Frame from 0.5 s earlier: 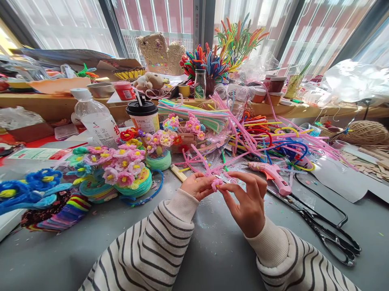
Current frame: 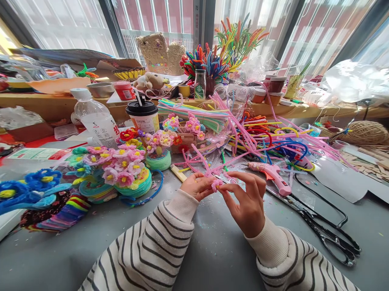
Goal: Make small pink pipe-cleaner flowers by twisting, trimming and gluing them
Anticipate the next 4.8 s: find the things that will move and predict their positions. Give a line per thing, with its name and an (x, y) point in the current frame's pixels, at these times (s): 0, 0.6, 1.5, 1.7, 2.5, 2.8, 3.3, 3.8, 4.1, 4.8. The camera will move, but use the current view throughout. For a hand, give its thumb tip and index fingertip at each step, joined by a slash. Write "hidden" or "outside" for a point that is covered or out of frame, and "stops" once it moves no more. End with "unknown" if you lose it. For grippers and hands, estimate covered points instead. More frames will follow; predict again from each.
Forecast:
pink pipe-cleaner flower with stem: (214, 181) (214, 181) (212, 178) (212, 178) (223, 197) (223, 198) (223, 199) (224, 201) (225, 200) (228, 203)
left hand: (215, 178)/(203, 176) (215, 179)/(203, 176) (207, 175)/(204, 173) (208, 176)/(206, 174) (226, 192)/(218, 184) (228, 193)/(218, 184) (228, 196)/(218, 185) (229, 198)/(219, 187) (230, 201)/(219, 189) (232, 213)/(224, 196)
right hand: (224, 189)/(221, 188) (224, 189)/(222, 188) (233, 184)/(232, 178) (232, 180)/(226, 183) (225, 182)/(223, 187) (225, 183)/(225, 188) (224, 181)/(224, 189) (225, 179)/(223, 184) (226, 180)/(227, 185) (230, 177)/(229, 181)

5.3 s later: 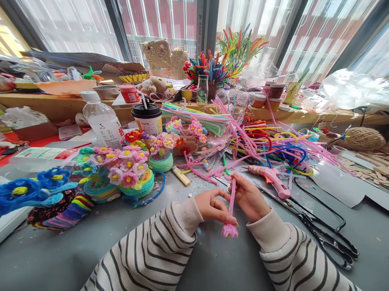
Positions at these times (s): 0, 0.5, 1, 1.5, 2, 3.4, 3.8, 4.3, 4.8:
pink pipe-cleaner flower with stem: (231, 213) (233, 210) (218, 181) (183, 156) (180, 155) (167, 154) (165, 155) (170, 157) (175, 162)
cream-colored lighter: (181, 176) (181, 176) (181, 176) (181, 176) (185, 181) (203, 179) (208, 174) (221, 163) (216, 165)
left hand: (234, 224)/(230, 203) (233, 219)/(227, 199) (223, 184)/(220, 182) (185, 158)/(184, 158) (183, 158)/(184, 157) (173, 155)/(177, 154) (172, 154)/(178, 154) (179, 156)/(178, 158) (184, 159)/(182, 157)
right hand: (235, 176)/(233, 176) (242, 170)/(242, 172) (241, 171)/(238, 172) (226, 179)/(223, 177) (185, 185)/(185, 181) (212, 175)/(215, 175) (211, 176)/(215, 174) (226, 166)/(220, 167) (216, 173)/(213, 171)

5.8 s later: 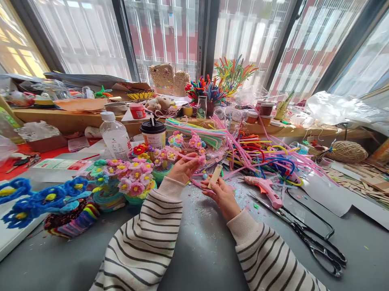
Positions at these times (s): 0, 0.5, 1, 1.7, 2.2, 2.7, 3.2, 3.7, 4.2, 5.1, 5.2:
pink pipe-cleaner flower with stem: (193, 158) (191, 161) (197, 169) (201, 171) (193, 166) (188, 161) stops
cream-colored lighter: (215, 176) (214, 176) (218, 175) (222, 175) (219, 180) (204, 179) (209, 177) stops
left hand: (196, 159)/(195, 155) (194, 157)/(194, 158) (201, 168)/(200, 170) (205, 172)/(206, 171) (197, 165)/(198, 162) (195, 163)/(194, 159) (195, 163)/(190, 157) stops
right hand: (212, 181)/(210, 177) (211, 180)/(209, 176) (210, 177)/(208, 176) (213, 175)/(213, 179) (226, 170)/(214, 186) (208, 167)/(201, 186) (213, 167)/(209, 186) stops

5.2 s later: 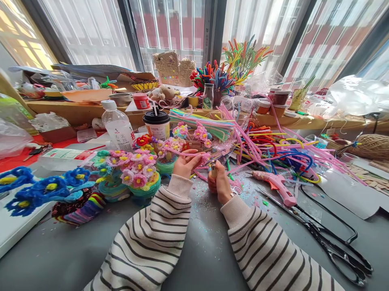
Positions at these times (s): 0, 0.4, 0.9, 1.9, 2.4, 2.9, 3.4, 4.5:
cream-colored lighter: (214, 171) (213, 171) (213, 171) (228, 174) (225, 176) (230, 178) (231, 183) (217, 169)
right hand: (218, 161)/(216, 181) (217, 161)/(215, 181) (217, 161)/(216, 182) (232, 165)/(225, 183) (226, 165)/(223, 184) (227, 175)/(226, 186) (226, 174)/(227, 189) (219, 171)/(214, 173)

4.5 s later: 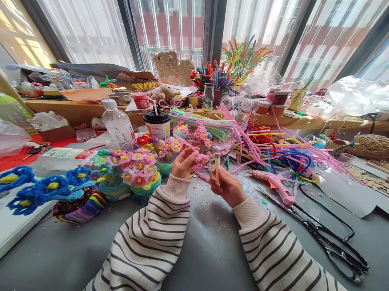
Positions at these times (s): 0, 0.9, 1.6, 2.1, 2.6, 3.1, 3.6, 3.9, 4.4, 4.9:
pink pipe-cleaner flower with stem: (196, 154) (199, 155) (207, 166) (206, 164) (201, 160) (219, 167) (222, 176) (222, 177) (220, 173) (219, 172)
cream-colored lighter: (218, 168) (197, 188) (209, 192) stops
small silver scissors: (233, 190) (233, 190) (233, 190) (233, 196) (238, 196) stops
left hand: (198, 154)/(196, 150) (203, 156)/(202, 152) (212, 162)/(201, 160) (211, 164)/(194, 163) (204, 156)/(201, 157) (222, 172)/(222, 167) (228, 181)/(229, 180) (225, 181)/(225, 180) stops
right hand: (219, 171)/(214, 173) (203, 187)/(201, 181) (236, 182)/(238, 184) (243, 199)/(243, 202) (248, 203)/(248, 207) (232, 186)/(232, 179) (223, 190)/(222, 193) (223, 190)/(224, 193) (220, 194)/(222, 198) (220, 195)/(221, 199)

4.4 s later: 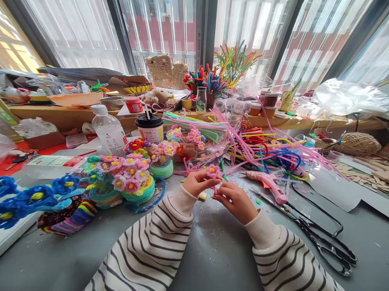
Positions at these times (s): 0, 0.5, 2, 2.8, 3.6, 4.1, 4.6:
pink pipe-cleaner flower with stem: (213, 175) (212, 175) (212, 171) (208, 170) (206, 165) (207, 162) (206, 160)
small silver scissors: (231, 197) (231, 197) (231, 197) (231, 197) (233, 191) (222, 183) (226, 180)
left hand: (221, 183)/(221, 181) (220, 181)/(219, 180) (221, 184)/(223, 180) (211, 171)/(210, 171) (214, 175)/(208, 170) stops
right hand: (214, 196)/(217, 200) (214, 197)/(216, 201) (216, 191)/(216, 196) (232, 189)/(236, 193) (238, 197)/(238, 197) (216, 191)/(221, 201) (222, 186)/(217, 200)

